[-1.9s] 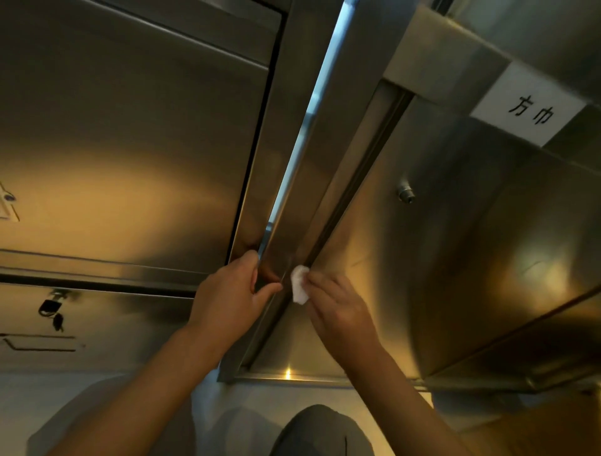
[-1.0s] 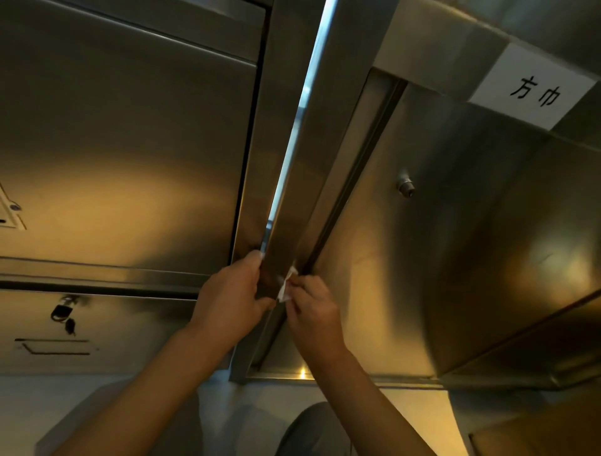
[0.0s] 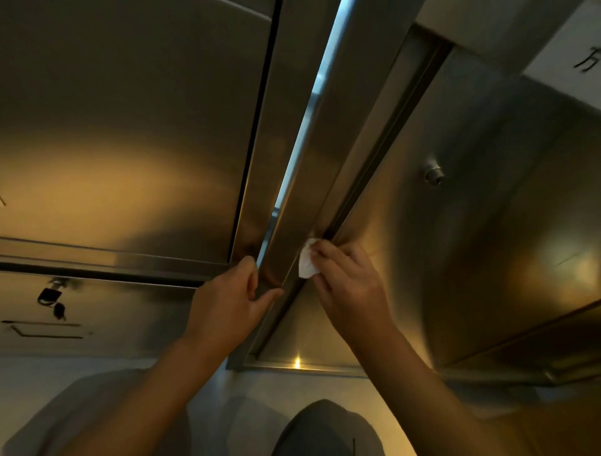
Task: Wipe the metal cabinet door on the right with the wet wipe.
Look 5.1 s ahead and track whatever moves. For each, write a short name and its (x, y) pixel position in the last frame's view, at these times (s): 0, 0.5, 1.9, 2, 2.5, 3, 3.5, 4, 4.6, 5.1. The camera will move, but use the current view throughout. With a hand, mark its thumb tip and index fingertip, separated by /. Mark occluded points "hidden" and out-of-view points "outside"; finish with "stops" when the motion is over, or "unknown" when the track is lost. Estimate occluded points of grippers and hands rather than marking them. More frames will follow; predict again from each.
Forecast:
crumpled white wet wipe: (308, 259) (272, 325) (288, 286) (311, 258) (306, 251) (269, 320) (287, 288) (267, 326) (266, 333) (306, 258)
left hand: (280, 293)/(251, 292) (267, 309)/(243, 320) (262, 312)/(246, 321) (262, 312)/(244, 321) (261, 312)/(239, 322) (260, 314)/(245, 324) (256, 314)/(243, 323) stops
right hand: (315, 270)/(317, 251) (284, 339)/(278, 320) (290, 295)/(294, 282) (314, 269)/(319, 256) (307, 258)/(311, 254) (267, 334)/(264, 327) (288, 299)/(288, 288) (267, 339)/(261, 334) (271, 339)/(269, 328) (311, 264)/(315, 257)

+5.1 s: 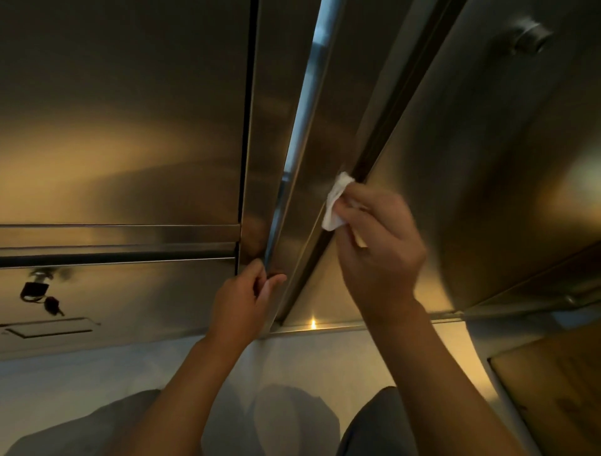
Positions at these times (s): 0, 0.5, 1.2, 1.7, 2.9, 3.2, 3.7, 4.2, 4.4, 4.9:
crumpled white wet wipe: (336, 201) (286, 298) (306, 273) hidden (314, 251) (303, 266) (280, 307) (275, 321) (276, 320) (274, 325)
right hand: (344, 208)/(348, 199) (291, 313)/(286, 308) (311, 282)/(310, 267) (292, 330)/(285, 325) (320, 261)/(324, 248) (305, 268)/(305, 267) (279, 317)/(277, 308) (264, 342)/(269, 320) (258, 334)/(260, 326) (275, 333)/(273, 329)

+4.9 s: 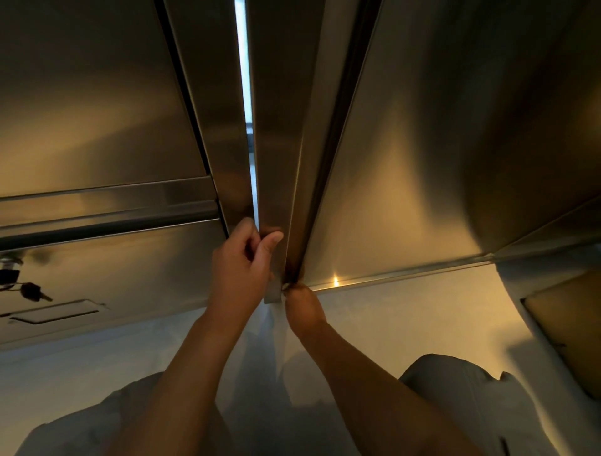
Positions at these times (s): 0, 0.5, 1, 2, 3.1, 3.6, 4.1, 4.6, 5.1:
crumpled white wet wipe: (285, 288) (292, 249) (285, 280) (300, 207) outside (296, 220) (329, 170) outside hidden
left hand: (278, 233)/(263, 251) (277, 235)/(262, 256) (277, 234)/(266, 253) (278, 135)/(260, 164) (280, 74)/(276, 73) (283, 88)/(263, 99) (309, 159)/(308, 193) outside unknown
right hand: (288, 296)/(286, 292) (296, 251)/(292, 239) (288, 287)/(278, 285) (305, 223)/(303, 187) outside (304, 228)/(294, 216) (331, 181)/(332, 164) outside unknown

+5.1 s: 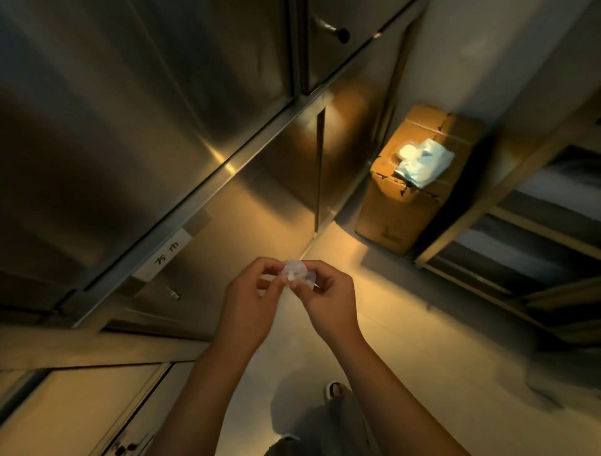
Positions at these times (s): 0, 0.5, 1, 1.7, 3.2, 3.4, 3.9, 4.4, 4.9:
crumpled white wet wipe: (298, 272) (369, 196) (375, 140) (345, 118) (327, 118) (336, 109) (324, 143) (322, 169) (319, 126)
left hand: (286, 274)/(286, 269) (358, 199)/(359, 193) (373, 139)/(368, 130) (302, 136)/(311, 122) (313, 149)/(318, 132) (314, 148)/(319, 132) (318, 144)/(317, 137) (315, 147)/(310, 145) (314, 147)/(309, 144)
right hand: (289, 279)/(288, 269) (359, 201)/(361, 192) (369, 146)/(371, 136) (341, 119)/(345, 113) (327, 123)/(330, 114) (334, 115)/(338, 108) (320, 145)/(323, 140) (319, 172)/(320, 173) (319, 133)/(321, 126)

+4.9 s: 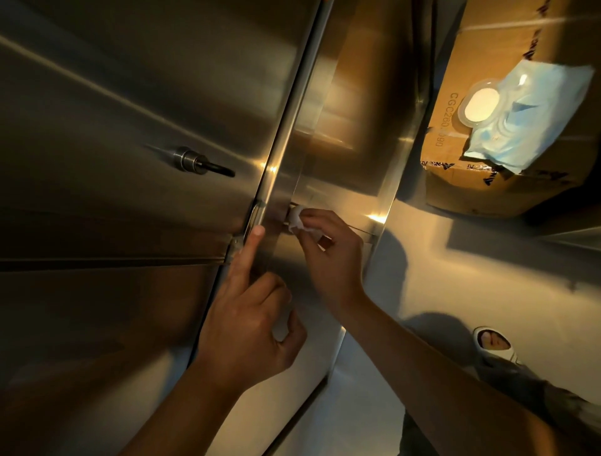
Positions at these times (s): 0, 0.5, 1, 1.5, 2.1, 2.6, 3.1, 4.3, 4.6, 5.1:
crumpled white wet wipe: (298, 219) (340, 230) (355, 235) (327, 225) (286, 223) (337, 233) (354, 238) (327, 209) (296, 206) (318, 211)
left hand: (294, 306)/(284, 300) (293, 303)/(283, 301) (293, 307)/(284, 303) (295, 306)/(284, 303) (293, 307)/(283, 303) (294, 305)/(283, 303) (291, 306)/(282, 307) (294, 306)/(284, 313) (294, 306)/(283, 313) (293, 307)/(284, 308)
right hand: (302, 231)/(301, 218) (342, 238)/(340, 230) (355, 233)/(354, 235) (334, 250)/(327, 227) (293, 230)/(291, 218) (342, 245)/(336, 240) (358, 244)/(357, 243) (329, 222)/(328, 208) (298, 209)/(297, 202) (320, 216)/(329, 222)

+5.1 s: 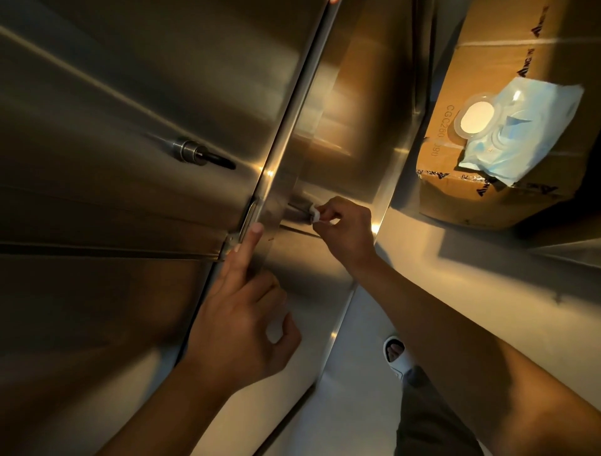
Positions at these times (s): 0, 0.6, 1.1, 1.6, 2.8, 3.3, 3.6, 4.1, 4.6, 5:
crumpled white wet wipe: (315, 213) (295, 201) (330, 221) (344, 228) (291, 200) (284, 216) (313, 225) (286, 212) (314, 227) (335, 233)
left hand: (287, 308)/(278, 309) (289, 309)/(278, 305) (287, 306)/(277, 306) (289, 310)/(276, 307) (291, 308)/(277, 302) (291, 309)/(277, 305) (292, 308)/(277, 304) (293, 308)/(277, 303) (283, 294)/(285, 281) (344, 286)/(348, 273)
right hand: (317, 218)/(325, 224) (295, 206)/(296, 202) (332, 225)/(336, 233) (349, 231)/(349, 234) (293, 202)/(297, 204) (291, 226)/(289, 214) (313, 228)/(317, 226) (290, 219)/(288, 215) (317, 229)/(318, 226) (338, 236)/(338, 235)

